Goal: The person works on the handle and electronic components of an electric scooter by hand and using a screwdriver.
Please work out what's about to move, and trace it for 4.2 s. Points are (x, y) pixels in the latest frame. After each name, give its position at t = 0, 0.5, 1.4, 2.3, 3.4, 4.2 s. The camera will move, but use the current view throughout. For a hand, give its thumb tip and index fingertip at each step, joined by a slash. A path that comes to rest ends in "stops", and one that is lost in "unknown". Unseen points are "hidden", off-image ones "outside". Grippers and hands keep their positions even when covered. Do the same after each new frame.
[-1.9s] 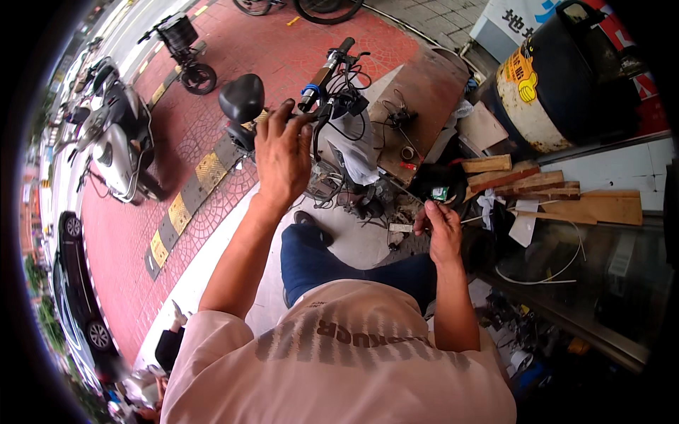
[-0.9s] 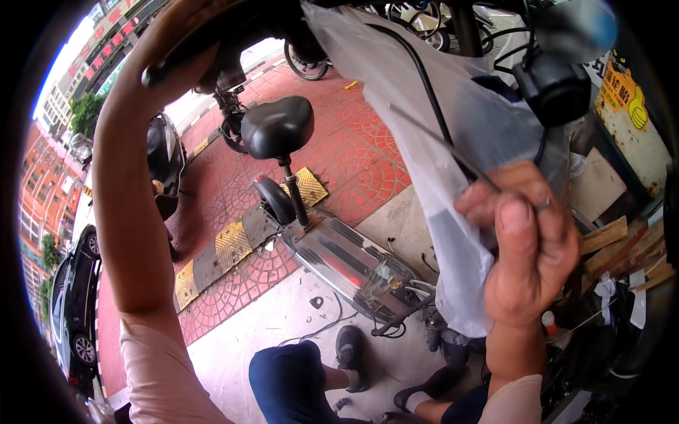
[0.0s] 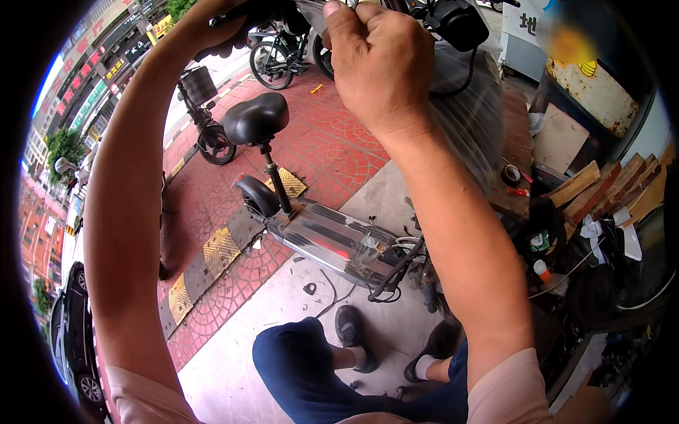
black handle grip with switch and cable: (246, 21) (249, 18) (251, 15) (255, 21) (288, 6) (236, 30)
left hand: outside/(276, 6) outside/(269, 10) outside/(268, 11) (261, 0)/(272, 8) (269, 7)/(280, 3) (250, 5)/(251, 17)
right hand: (340, 3)/(347, 31) (341, 1)/(347, 31) outside/(311, 28) (311, 1)/(304, 36) outside/(300, 8) outside/(331, 15)

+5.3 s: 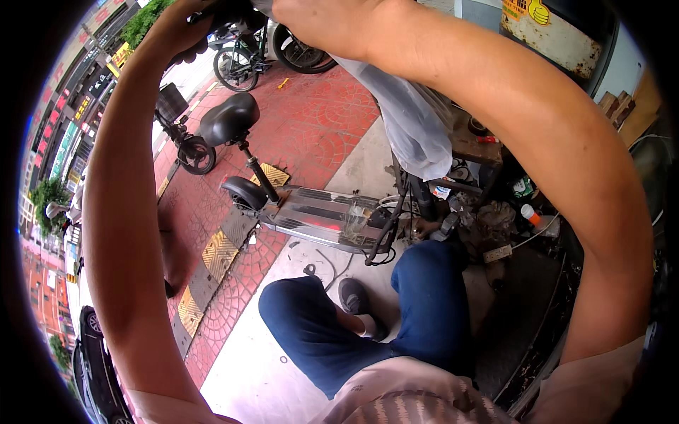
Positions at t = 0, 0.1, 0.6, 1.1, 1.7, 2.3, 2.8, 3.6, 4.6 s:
black handle grip with switch and cable: (221, 16) (222, 16) (213, 19) (210, 16) (208, 17) (223, 15) (220, 16) (273, 5) (180, 53)
left hand: (198, 19)/outside (203, 17)/outside (204, 10)/outside (203, 8)/(209, 1) (200, 13)/(212, 0) (205, 15)/(217, 8) (204, 12)/outside (228, 18)/(234, 15) (141, 51)/(140, 67)
right hand: (291, 14)/(305, 16) (290, 12)/(302, 13) (279, 33)/(290, 39) (267, 12)/(256, 40) (259, 1)/(239, 14) (293, 13)/(310, 21) (267, 9)/(259, 33) outside outside

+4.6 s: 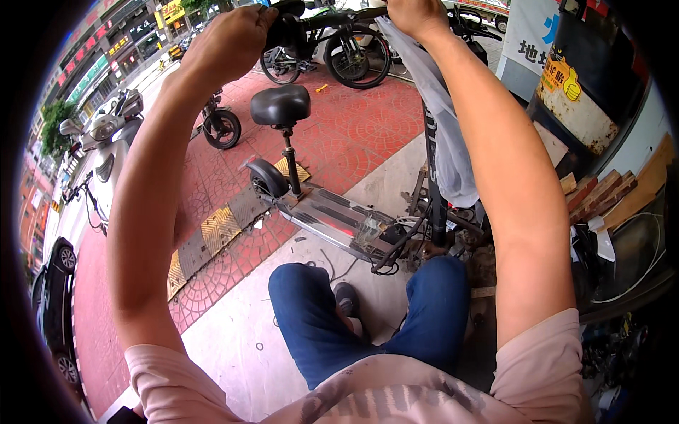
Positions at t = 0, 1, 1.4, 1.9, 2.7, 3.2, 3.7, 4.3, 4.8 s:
black handle grip with switch and cable: (280, 26) (410, 197) (384, 180) hidden hidden (389, 164) stops
black throttle grip with silver display: hidden hidden (483, 140) (483, 140) (491, 124) (582, 142) (461, 252) (416, 267) (418, 274)
thin metal hex key: hidden hidden (518, 242) (496, 212) hidden hidden hidden hidden hidden
left hand: (274, 8)/(258, 20) (389, 193)/(410, 196) (361, 199)/(377, 204) (378, 240)/(385, 249) (384, 237)/(393, 256) (477, 263)/(472, 286) (452, 242)/(472, 244) (408, 246)/(425, 260) (409, 248)/(427, 265)
right hand: outside (537, 168)/(513, 142) (521, 241)/(515, 236) (498, 210)/(493, 211) (498, 137)/(498, 124) (575, 168)/(588, 167) (472, 284)/(486, 272) (467, 175)/(468, 164) (488, 164)/(490, 160)

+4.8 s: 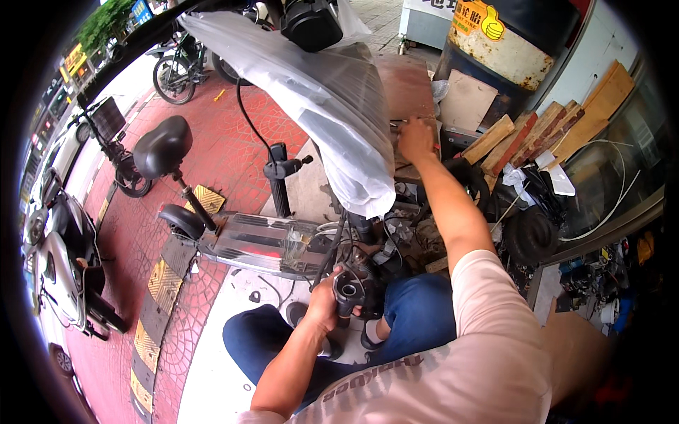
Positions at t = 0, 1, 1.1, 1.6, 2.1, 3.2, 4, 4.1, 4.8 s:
black throttle grip with silver display: (352, 293) (337, 336) (332, 337) (297, 324) (299, 327) (270, 310) (272, 331) (273, 333) (267, 330)
thin metal hex key: hidden hidden hidden hidden hidden (288, 312) (287, 320) (284, 326) (278, 323)
left hand: (333, 267)/(360, 276) (325, 300)/(320, 318) (320, 302)/(313, 317) (271, 293)/(305, 308) (273, 297)/(302, 305) (287, 318)/(263, 289) (272, 325)/(275, 298) (270, 325)/(273, 298) (266, 329)/(264, 296)
right hand: (401, 135)/(403, 129) (321, 307)/(324, 301) (309, 308)/(313, 304) (280, 285)/(281, 282) (297, 290)/(294, 289) (293, 316)/(295, 310) (299, 321)/(288, 314) (301, 324)/(287, 321) (307, 324)/(291, 322)

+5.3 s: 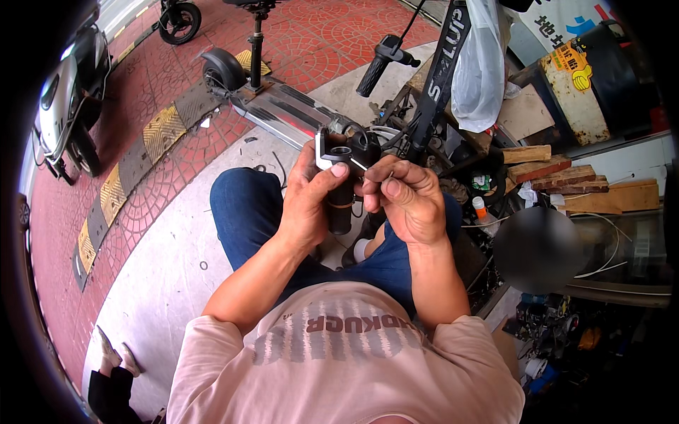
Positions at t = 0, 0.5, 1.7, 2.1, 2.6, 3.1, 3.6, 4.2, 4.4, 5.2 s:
black throttle grip with silver display: (338, 170) (335, 155) (334, 175) (329, 133) (335, 162) outside hidden hidden hidden outside
thin metal hex key: (362, 165) (364, 165) (366, 163) (352, 160) (358, 196) (299, 19) hidden hidden hidden outside
left hand: (342, 167)/(342, 141) (352, 175)/(326, 135) (343, 161)/(350, 158) (346, 169)/(325, 107) (325, 180)/(325, 133) (258, 26)/outside unknown
right hand: (393, 183)/(375, 176) (399, 171)/(377, 163) (394, 157)/(367, 163) (374, 196)/(358, 184) (387, 220)/(367, 211) (305, 30)/(277, 11) unknown

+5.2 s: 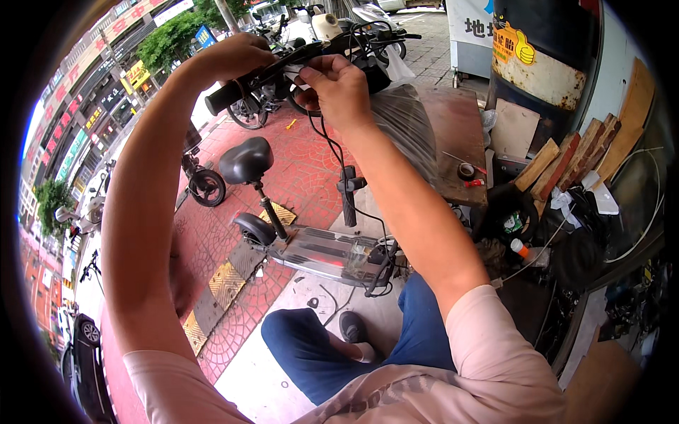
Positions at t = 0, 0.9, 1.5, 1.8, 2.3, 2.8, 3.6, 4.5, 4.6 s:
black throttle grip with silver display: (249, 83) (272, 83) (258, 84) (257, 85) (267, 79) (261, 87) hidden (255, 82) (254, 84)
left hand: (278, 59)/(270, 61) (317, 47)/(278, 67) (281, 55)/(268, 70) (272, 66)/(272, 61) (279, 64)/(276, 60) (282, 68)/(276, 70) (278, 60)/(276, 66) (267, 63)/(266, 73) (266, 63)/(265, 73)
right hand: (307, 70)/(310, 69) (289, 67)/(296, 74) (306, 56)/(307, 77) (318, 62)/(308, 73) (312, 71)/(317, 65) (313, 71)/(319, 64) (310, 60)/(321, 70) (296, 114)/(301, 121) (290, 128)/(291, 133)

